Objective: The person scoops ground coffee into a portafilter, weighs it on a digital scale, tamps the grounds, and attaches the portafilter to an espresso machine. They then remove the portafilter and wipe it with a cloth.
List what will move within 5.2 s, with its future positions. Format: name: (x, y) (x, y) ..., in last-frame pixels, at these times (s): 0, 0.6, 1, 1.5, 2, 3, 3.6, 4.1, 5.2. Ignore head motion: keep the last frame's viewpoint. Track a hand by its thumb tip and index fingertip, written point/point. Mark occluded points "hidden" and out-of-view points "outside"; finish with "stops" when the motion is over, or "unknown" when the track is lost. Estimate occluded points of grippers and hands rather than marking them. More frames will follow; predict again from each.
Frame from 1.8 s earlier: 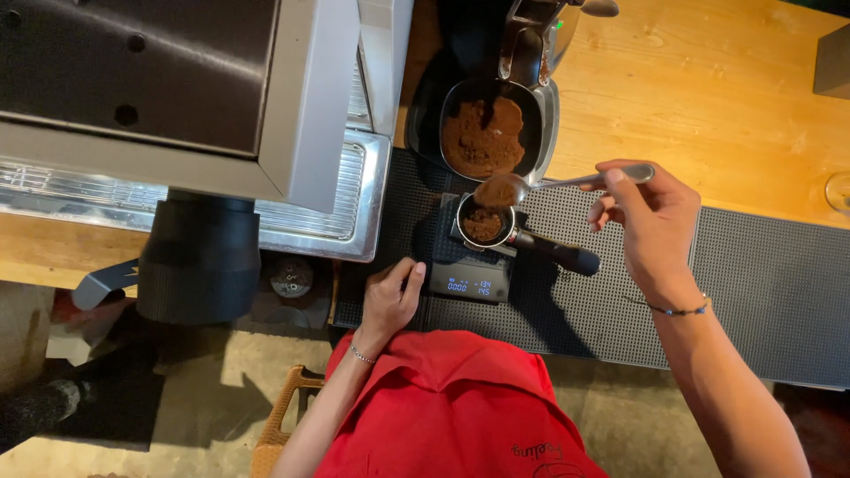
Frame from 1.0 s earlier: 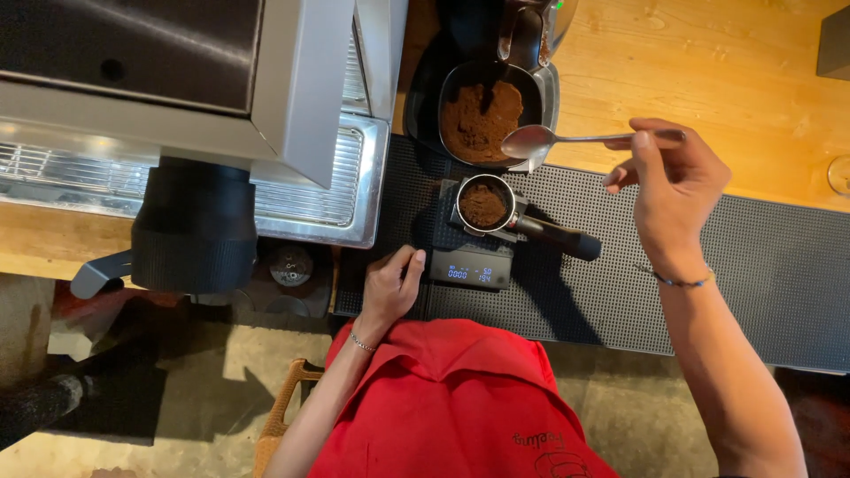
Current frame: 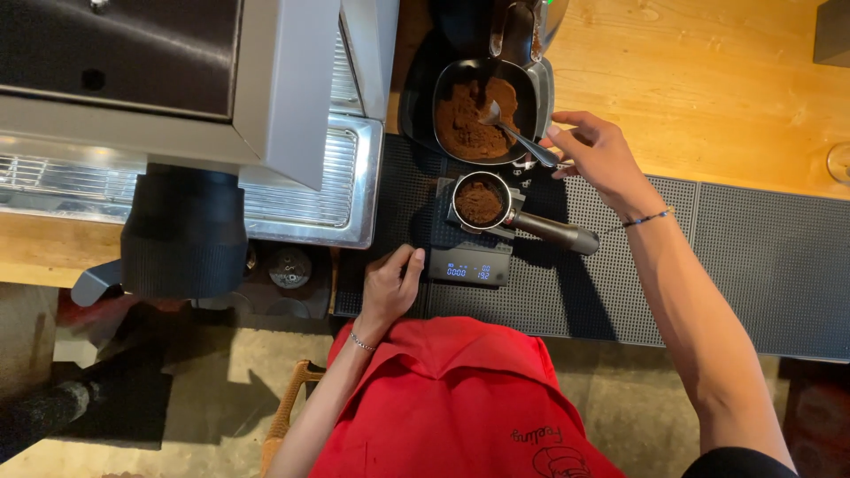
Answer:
portafilter with black handle: (518, 219) (518, 219) (512, 221) (453, 280) (225, 358) (271, 343) (247, 341) (254, 341) (254, 338)
black dosing ring with silver rim: (481, 200) (481, 200) (482, 202) (452, 243) (243, 322) (215, 324) (354, 300) (353, 286) (353, 286)
round black coffee distributor: (290, 268) (290, 268) (290, 268) (290, 268) (290, 268) (290, 268) (290, 268) (249, 304) (213, 320)
left hand: (419, 252)/(418, 273) (418, 252)/(416, 272) (401, 280)/(397, 300) (182, 325)/(211, 337) (177, 345)/(189, 335) (287, 383)/(284, 391) (269, 385)/(262, 394) stops
right hand: (548, 127)/(555, 120) (542, 213)/(555, 199) (521, 251)/(547, 259) (453, 301)/(465, 306) (227, 367)/(237, 381) (188, 351)/(219, 305) (306, 303)/(352, 277) (232, 330)/(230, 280) (206, 345)/(158, 332)

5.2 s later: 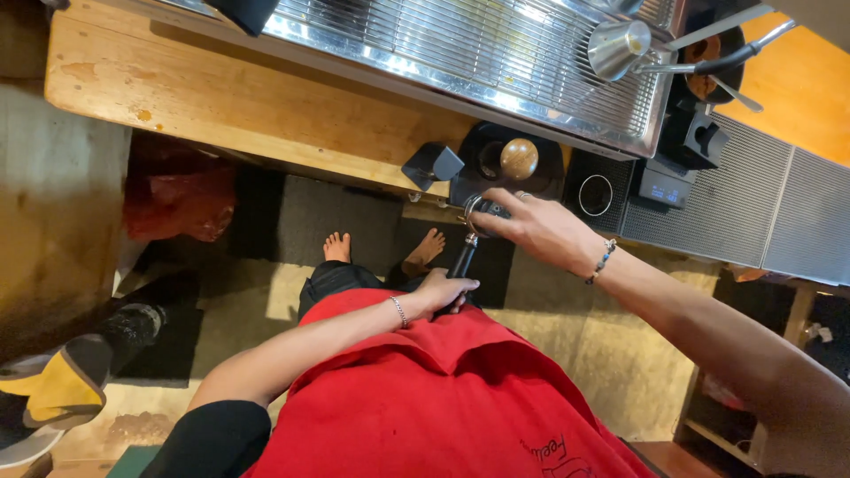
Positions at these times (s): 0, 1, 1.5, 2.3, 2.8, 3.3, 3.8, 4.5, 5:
portafilter with black handle: (471, 240) (470, 241) (470, 243) (465, 248) (473, 238) (477, 235) (491, 245) outside (568, 11)
round black coffee distributor: (491, 211) (552, 179) stops
tamper with wooden knob: (518, 159) (518, 159) (488, 209) (483, 204) (497, 156) (519, 153) stops
left hand: (477, 285)/(466, 293) (473, 286)/(463, 293) (474, 288)/(463, 294) (474, 291)/(466, 300) (483, 289)/(472, 291) (473, 305)/(459, 310) (558, 314)/(546, 288) (406, 307)/(395, 308) (349, 186)/(358, 210)
right hand: (516, 228)/(474, 212) (521, 183)/(546, 130) (486, 222)/(501, 222) (475, 201)/(492, 214) (507, 175)/(495, 150) (452, 249)/(454, 259) (476, 288)/(484, 286) outside outside

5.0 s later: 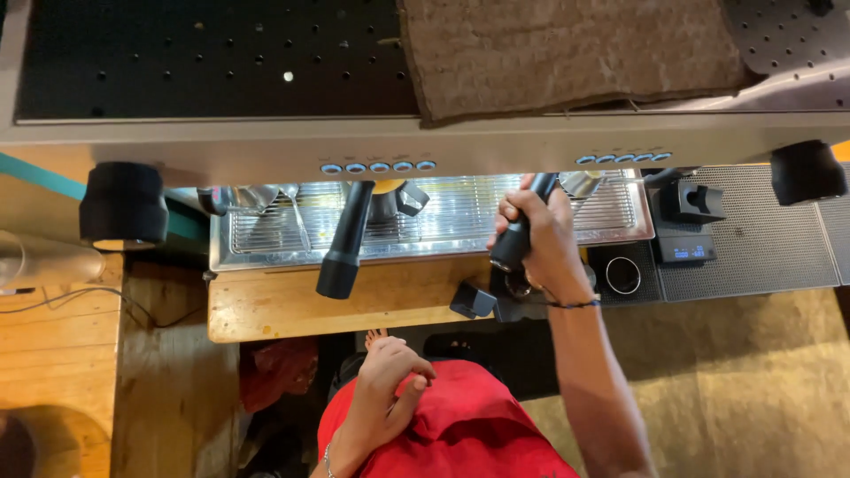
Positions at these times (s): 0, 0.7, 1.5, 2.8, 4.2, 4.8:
portafilter with black handle: (529, 212) (558, 203) stops
dark metal pitcher: (385, 199) (385, 199) (406, 203) (75, 414) outside outside
left hand: (423, 377)/(431, 382) (362, 358)/(379, 367) (358, 391)/(375, 400) outside outside outside
right hand: (510, 191)/(523, 187) (452, 214)/(441, 208) (445, 195)/(457, 229) (110, 368)/(132, 383) outside outside

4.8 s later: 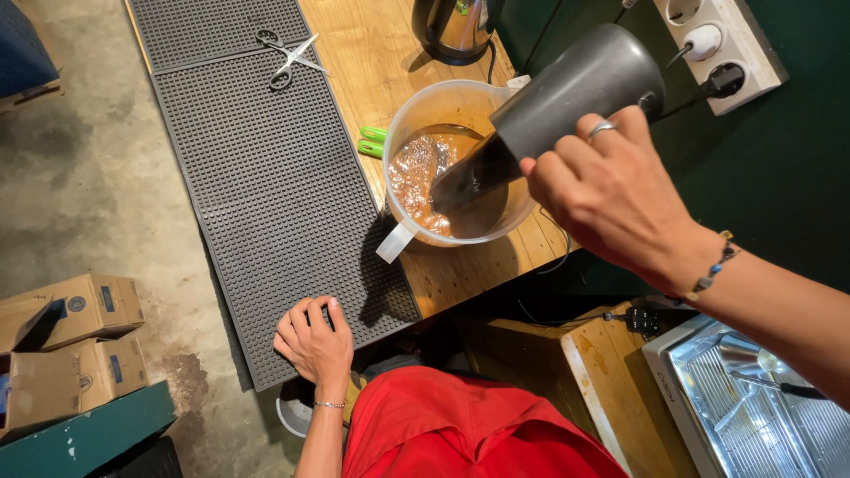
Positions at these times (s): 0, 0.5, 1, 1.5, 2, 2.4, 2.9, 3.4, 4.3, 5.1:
portafilter with black handle: outside outside outside outside outside outside outside outside (354, 431) (347, 435)
dark metal pitcher: (574, 100) (567, 120) outside outside outside outside stops
yellow and brown cloth: (352, 400) (352, 400) (352, 400) (352, 400) (352, 400) (352, 400) (352, 400) (349, 398) outside outside
left hand: (328, 299)/(327, 303) (338, 299)/(333, 302) (406, 293)/(405, 292) outside outside outside outside (375, 393)/(335, 392) outside outside
right hand: (525, 160)/(571, 189) (532, 186)/(554, 208) outside outside outside outside outside (728, 454)/outside (374, 451)/(372, 433) (359, 450)/(371, 440)

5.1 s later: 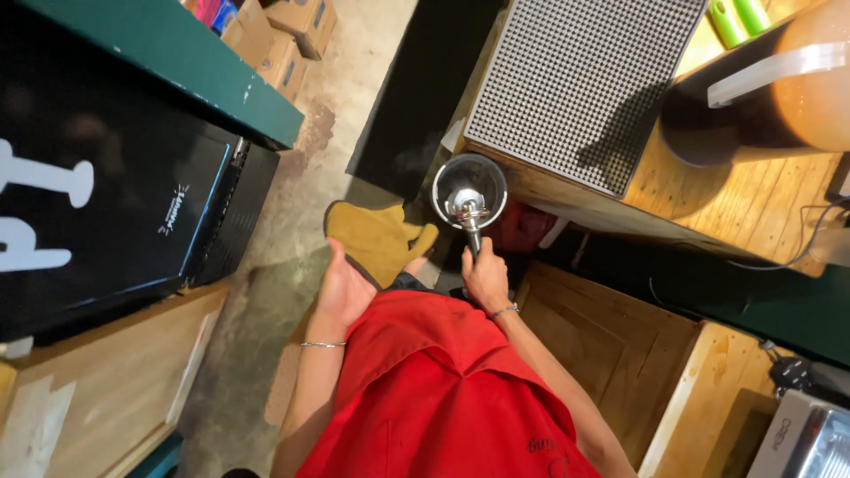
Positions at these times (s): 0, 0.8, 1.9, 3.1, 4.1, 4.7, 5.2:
portafilter with black handle: (471, 226) (505, 249) (566, 281) outside outside outside outside
yellow and brown cloth: (377, 239) (489, 205) (458, 236) outside hidden hidden hidden
left hand: (330, 228)/(374, 219) (474, 205)/(463, 141) (465, 193)/(469, 174) outside outside outside outside
right hand: (467, 245)/(478, 248) (483, 268)/(485, 274) (546, 331)/(540, 332) outside outside outside outside

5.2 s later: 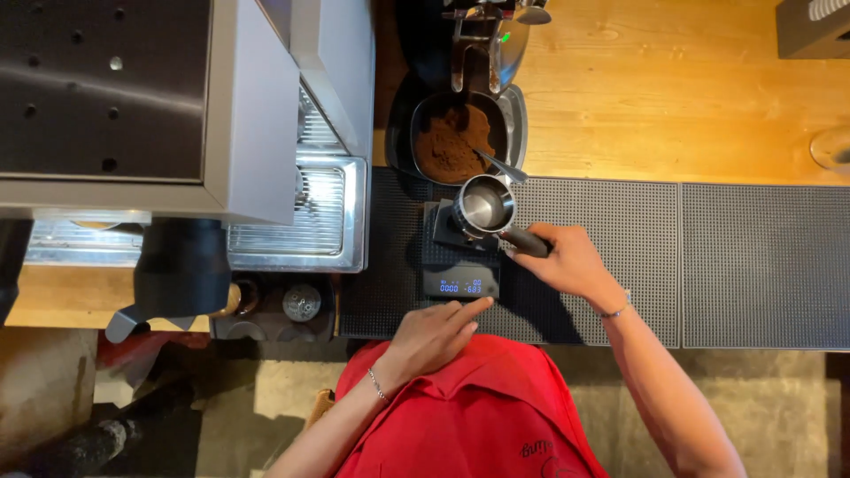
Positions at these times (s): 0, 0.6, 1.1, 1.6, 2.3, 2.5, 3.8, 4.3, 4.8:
metal spoon: (497, 163) (497, 163) (499, 160) (599, 197) (495, 166) (498, 167) (528, 109) (526, 121) (516, 127)
black dosing ring with silver rim: (486, 203) (459, 218) stops
black bowl of ground coffee: (458, 138) (458, 138) (462, 134) (567, 163) (458, 135) (463, 137) stops
left hand: (472, 324)/(489, 296) (463, 315)/(480, 290) (459, 312)/(471, 291) (461, 313)/(473, 294) (460, 312)/(471, 294) (462, 314)/(474, 296) (429, 168)/(415, 141) (430, 138)/(413, 130) (421, 145)/(410, 129)
right hand: (514, 255)/(526, 251) (552, 170)/(550, 177) (503, 143)/(500, 128) (603, 177)/(596, 161) (497, 147)/(494, 135) (500, 142)/(508, 138) (546, 118)/(545, 102) (544, 120)/(537, 113) (530, 119)/(522, 121)

